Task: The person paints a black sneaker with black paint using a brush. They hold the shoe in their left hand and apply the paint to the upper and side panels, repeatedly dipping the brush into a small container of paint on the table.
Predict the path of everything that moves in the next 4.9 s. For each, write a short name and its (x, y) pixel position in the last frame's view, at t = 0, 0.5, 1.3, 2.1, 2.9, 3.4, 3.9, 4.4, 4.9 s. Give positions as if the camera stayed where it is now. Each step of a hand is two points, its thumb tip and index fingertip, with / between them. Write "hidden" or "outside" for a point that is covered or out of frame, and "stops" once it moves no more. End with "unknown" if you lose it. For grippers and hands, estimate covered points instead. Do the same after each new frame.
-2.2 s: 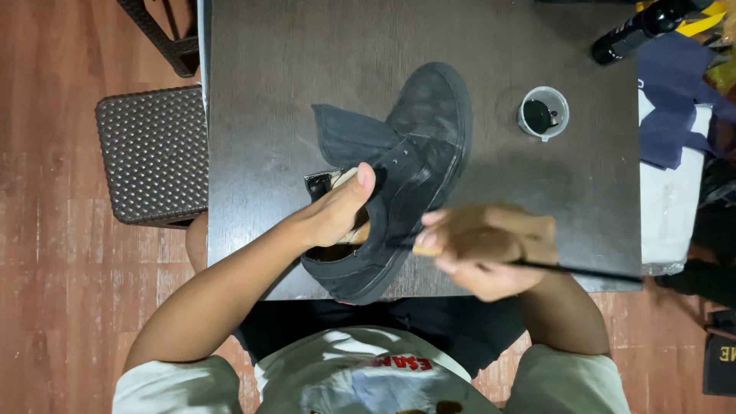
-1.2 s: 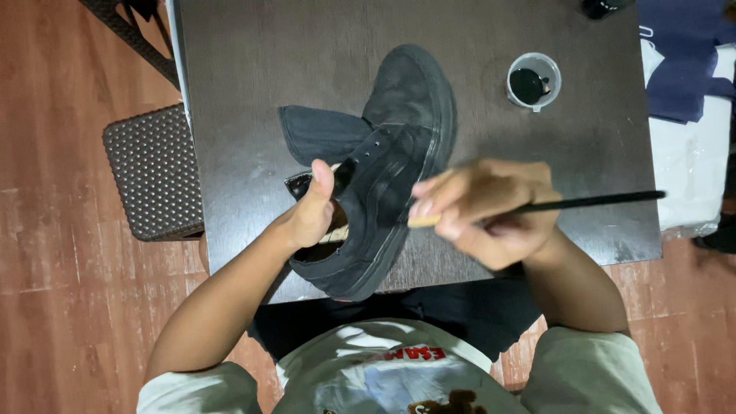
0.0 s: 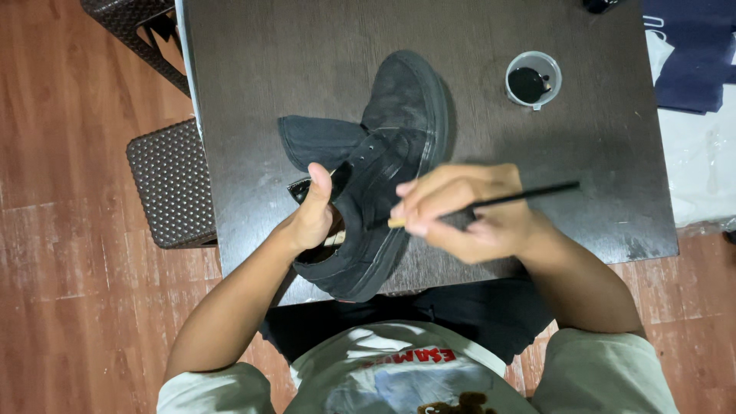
black sneaker: (385, 177) (380, 176) (367, 181) (380, 185) (393, 180) stops
long black paintbrush: (474, 206) (657, 17) (619, 19) (695, 55) (513, 201) (509, 190) (509, 181) stops
left hand: (318, 167)/(387, 158) (292, 163)/(381, 150) (285, 161)/(350, 139) (307, 170)/(392, 166) (326, 178)/(400, 181) (335, 172)/(403, 180) (332, 173)/(410, 175) (332, 185)/(399, 180) (320, 185)/(386, 183)
right hand: (412, 221)/(421, 226) (610, 23)/(609, 22) (587, 39)/(583, 35) (619, 53)/(643, 51) (438, 224)/(450, 222) (439, 218)/(446, 214) (436, 204)/(442, 202) (437, 200)/(441, 199) (437, 199)/(442, 198)

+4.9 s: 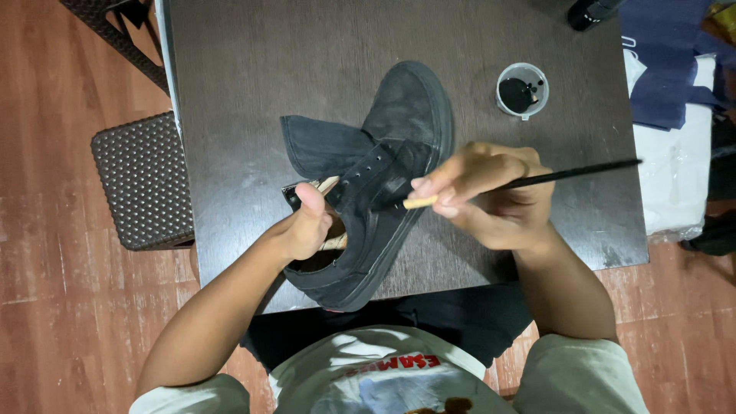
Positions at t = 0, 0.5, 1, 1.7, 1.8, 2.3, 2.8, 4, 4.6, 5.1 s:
black sneaker: (382, 186) (382, 186) (378, 185) (380, 183) (378, 183) (377, 183) (376, 184) (378, 184) (366, 187) (361, 189)
long black paintbrush: (507, 185) (513, 187) (507, 180) (496, 201) (491, 203) (497, 202) (511, 198) (502, 210) (638, 60) (600, 57)
left hand: (310, 188)/(377, 187) (311, 196)/(377, 186) (295, 191)/(370, 184) (310, 189)/(373, 198) (310, 187)/(373, 193) (311, 184)/(376, 185) (310, 191)/(373, 181) (303, 186)/(377, 185) (276, 168)/(358, 156) (274, 169)/(354, 152)
right hand: (435, 206)/(441, 205) (438, 209)/(444, 209) (431, 200)/(438, 200) (426, 202)/(425, 210) (424, 205)/(424, 213) (429, 208)/(429, 215) (433, 204)/(435, 209) (430, 218)/(429, 224) (598, 55)/(595, 58) (567, 73)/(561, 71)

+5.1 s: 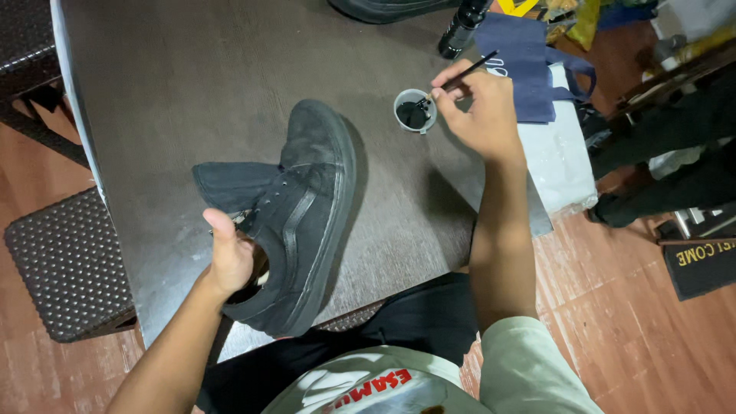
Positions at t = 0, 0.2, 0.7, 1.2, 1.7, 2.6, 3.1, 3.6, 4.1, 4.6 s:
black sneaker: (294, 219) (295, 218) (309, 217) (325, 224) stops
long black paintbrush: (459, 77) (460, 75) (495, 66) (442, 204) (428, 229) (424, 226) (427, 211) (436, 200) (427, 201) (433, 194)
left hand: (205, 214)/(282, 187) (208, 215)/(284, 189) (244, 208)/(317, 224) (301, 207)/(291, 247) (309, 213)/(304, 240) (308, 216)/(301, 243) (308, 214)/(300, 244) (303, 215)/(298, 243) stops
right hand: (439, 92)/(435, 92) (443, 90)/(437, 87) (463, 75)/(465, 73) (402, 238)/(416, 230) (369, 256)/(383, 254) (370, 258)/(379, 251) (380, 242)/(383, 234) (383, 230)/(392, 224) (377, 230)/(381, 223) (376, 223)/(388, 217)

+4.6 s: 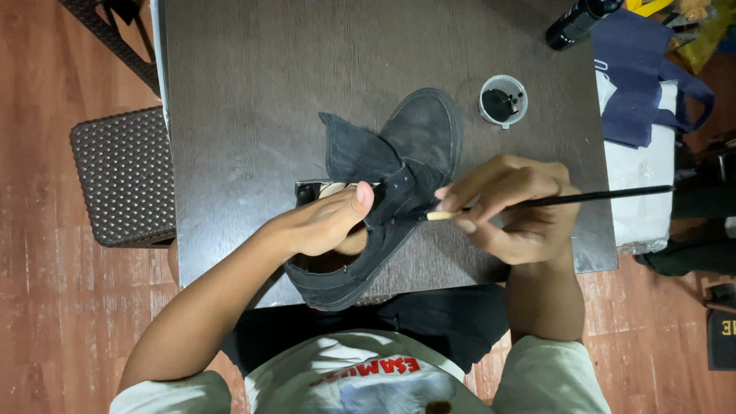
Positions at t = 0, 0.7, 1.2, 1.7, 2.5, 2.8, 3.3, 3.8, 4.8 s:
long black paintbrush: (532, 204) (541, 203) (510, 300) (525, 292) (527, 278) (516, 288) (524, 274) (523, 296) (497, 298)
left hand: (362, 188)/(346, 215) (369, 186)/(352, 213) (397, 188)/(412, 212) (401, 194)/(381, 226) (393, 193)/(376, 225) (394, 192)/(377, 223) (389, 188)/(367, 216) (390, 187)/(366, 214) (387, 188)/(374, 208)
right hand: (453, 218)/(470, 215) (464, 223)/(475, 222) (429, 289)/(447, 296) (453, 289)/(452, 278) (447, 272)/(450, 266) (433, 279)/(445, 275) (439, 264)/(444, 264) (444, 275)/(450, 274) (422, 269)/(430, 284)

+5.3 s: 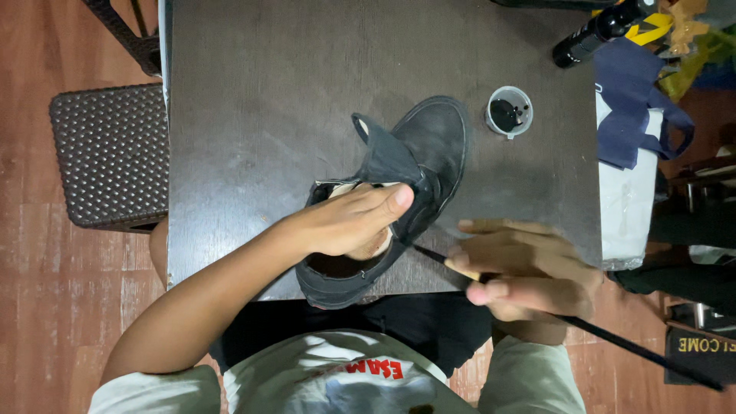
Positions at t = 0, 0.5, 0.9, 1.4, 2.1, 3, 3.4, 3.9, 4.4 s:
long black paintbrush: (560, 315) (548, 325) (539, 331) (546, 291) (527, 240) (500, 237) (499, 244) (499, 232) (513, 213)
left hand: (394, 192)/(413, 205) (413, 196)/(388, 222) (408, 197)/(384, 221) (397, 189)/(372, 213) (383, 174)/(402, 200) (347, 158)/(402, 180) (337, 161)/(401, 188) (328, 156)/(391, 173) (326, 159)/(391, 176)
right hand: (468, 288)/(472, 292) (468, 295)/(469, 290) (455, 299)/(468, 292) (445, 269)/(454, 266) (442, 249)/(451, 245) (425, 251)/(437, 247) (428, 257)/(441, 253) (425, 240)/(438, 240) (435, 218)/(447, 218)

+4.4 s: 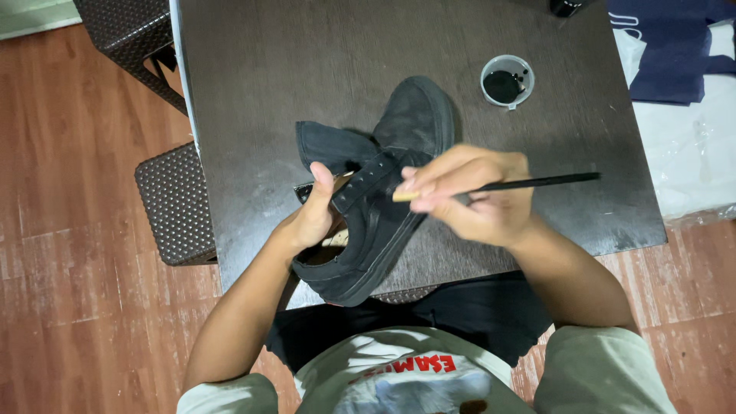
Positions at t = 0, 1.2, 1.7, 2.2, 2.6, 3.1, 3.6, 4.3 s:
black sneaker: (385, 191) (339, 174) (339, 177) (348, 170) (346, 170) (335, 166) (336, 161) (342, 162)
long black paintbrush: (483, 187) (609, 37) (590, 39) (574, 38) (578, 37) (538, 164) (476, 223) (476, 199)
left hand: (322, 172)/(391, 173) (260, 185)/(319, 145) (263, 185)/(318, 150) (277, 180)/(345, 154) (281, 179)/(342, 141) (310, 191)/(360, 153) (313, 179)/(362, 143) (313, 184)/(359, 147)
right hand: (408, 207)/(418, 205) (563, 34)/(583, 31) (542, 51)/(556, 44) (529, 56)/(542, 49) (540, 47)/(556, 39) (508, 183)/(549, 155) (428, 249)/(440, 234) (421, 228)/(441, 217)

